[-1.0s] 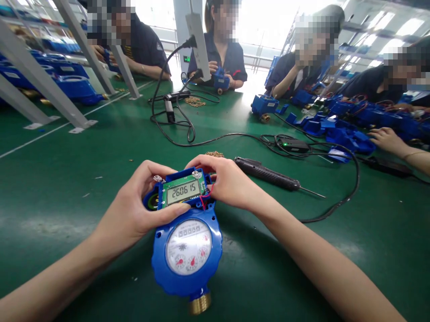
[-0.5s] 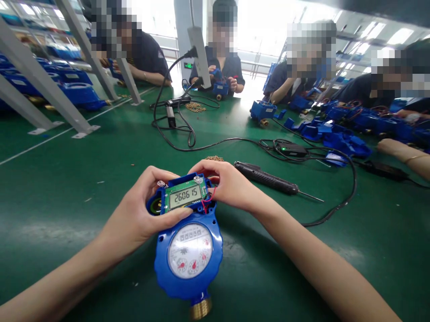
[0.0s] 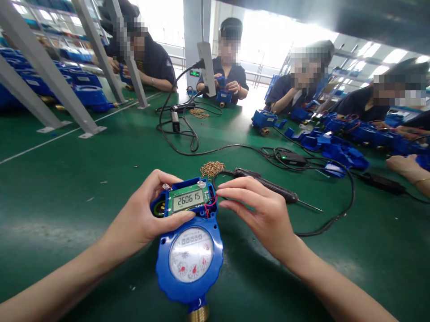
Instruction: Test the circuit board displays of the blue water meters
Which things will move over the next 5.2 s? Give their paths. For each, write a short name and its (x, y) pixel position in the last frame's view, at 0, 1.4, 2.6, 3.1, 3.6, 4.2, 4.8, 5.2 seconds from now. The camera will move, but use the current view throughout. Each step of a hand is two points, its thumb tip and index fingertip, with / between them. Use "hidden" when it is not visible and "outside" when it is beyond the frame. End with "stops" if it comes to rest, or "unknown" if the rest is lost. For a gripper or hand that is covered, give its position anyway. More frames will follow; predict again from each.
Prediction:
blue water meter with LCD circuit board: (189, 237) (189, 237) hidden (205, 205) (195, 224) (189, 235) stops
right hand: (223, 205)/(217, 196) (204, 213)/(210, 214) (204, 206)/(218, 204) (204, 210)/(217, 186) (204, 212)/(214, 191) (205, 207)/(210, 204) (210, 203)/(205, 202) (202, 206)/(209, 200)

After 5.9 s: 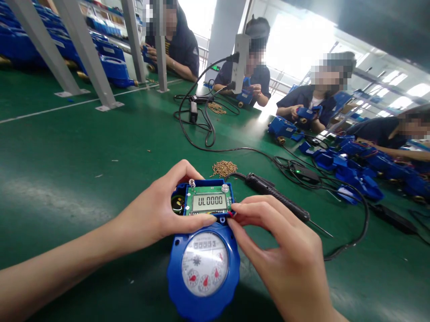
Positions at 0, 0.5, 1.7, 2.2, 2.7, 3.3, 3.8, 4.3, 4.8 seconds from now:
right hand: (236, 220)/(232, 214) (227, 215)/(232, 213) (233, 218)/(224, 211) (228, 212)/(219, 188) (223, 210)/(210, 194) (224, 200)/(211, 193) (245, 221)/(236, 182) (235, 219)/(233, 206) (234, 218)/(237, 207)

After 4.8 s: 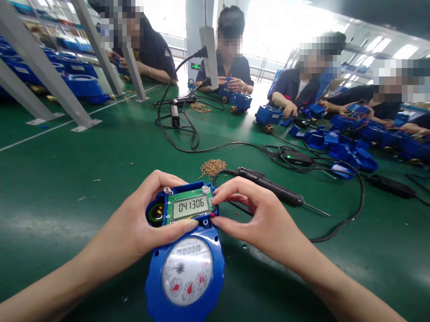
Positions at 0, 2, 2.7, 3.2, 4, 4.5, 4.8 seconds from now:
blue water meter with LCD circuit board: (186, 247) (212, 213) (183, 257) stops
right hand: (212, 218)/(214, 206) (215, 244)/(223, 194) (218, 229)/(215, 194) (210, 241)/(205, 195) (207, 228)/(216, 234) (218, 220)/(216, 231) (223, 218)/(217, 232)

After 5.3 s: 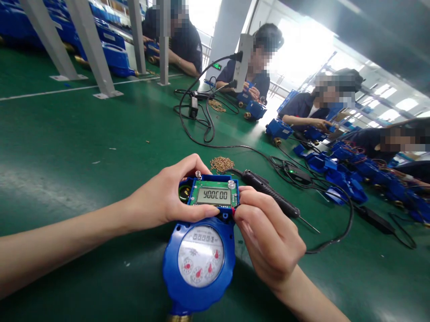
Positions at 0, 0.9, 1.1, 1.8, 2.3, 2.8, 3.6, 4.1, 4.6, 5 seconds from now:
blue water meter with LCD circuit board: (202, 236) (203, 236) (203, 235) (203, 236) (204, 237) (211, 233) (226, 205) (240, 201) (217, 216) (218, 224)
right hand: (241, 210)/(233, 223) (242, 219)/(229, 221) (241, 216)/(229, 222) (242, 219)/(252, 201) (234, 220)/(230, 208) (237, 228)/(232, 199) (230, 226)/(237, 178) (241, 227)/(242, 188) (239, 223)/(239, 178) (237, 229)/(241, 183)

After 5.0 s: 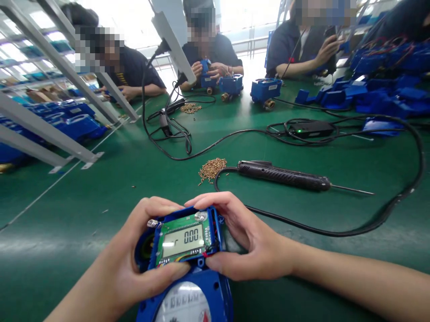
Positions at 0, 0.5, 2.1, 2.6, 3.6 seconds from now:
blue water meter with LCD circuit board: (183, 282) (175, 298) (177, 293) (183, 288) (182, 295)
left hand: (187, 251)/(175, 215) (190, 256)/(178, 219) (179, 256)/(162, 215) (183, 253)/(169, 215) (187, 254)/(173, 218)
right hand: (209, 280)/(197, 209) (205, 278)/(195, 217) (209, 226)/(211, 229) (204, 231)/(198, 233) (186, 232)/(174, 213)

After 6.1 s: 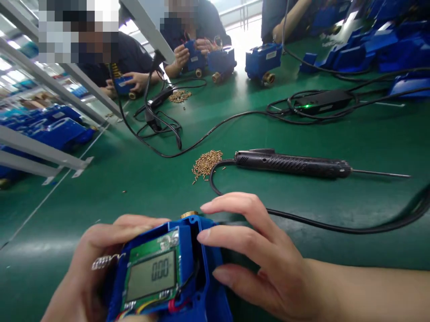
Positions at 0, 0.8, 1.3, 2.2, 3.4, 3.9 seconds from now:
blue water meter with LCD circuit board: (165, 300) outside outside outside (159, 298) (165, 284)
left hand: (157, 298)/(144, 233) (171, 287)/(157, 233) (167, 298)/(154, 244) (133, 311)/(158, 236) (137, 277)/(143, 235) (145, 279)/(144, 258)
right hand: (214, 273)/(202, 240) (161, 315)/(157, 302) (175, 321)/(151, 301) (188, 308)/(141, 317) (193, 271)/(168, 221) (192, 280)/(185, 221)

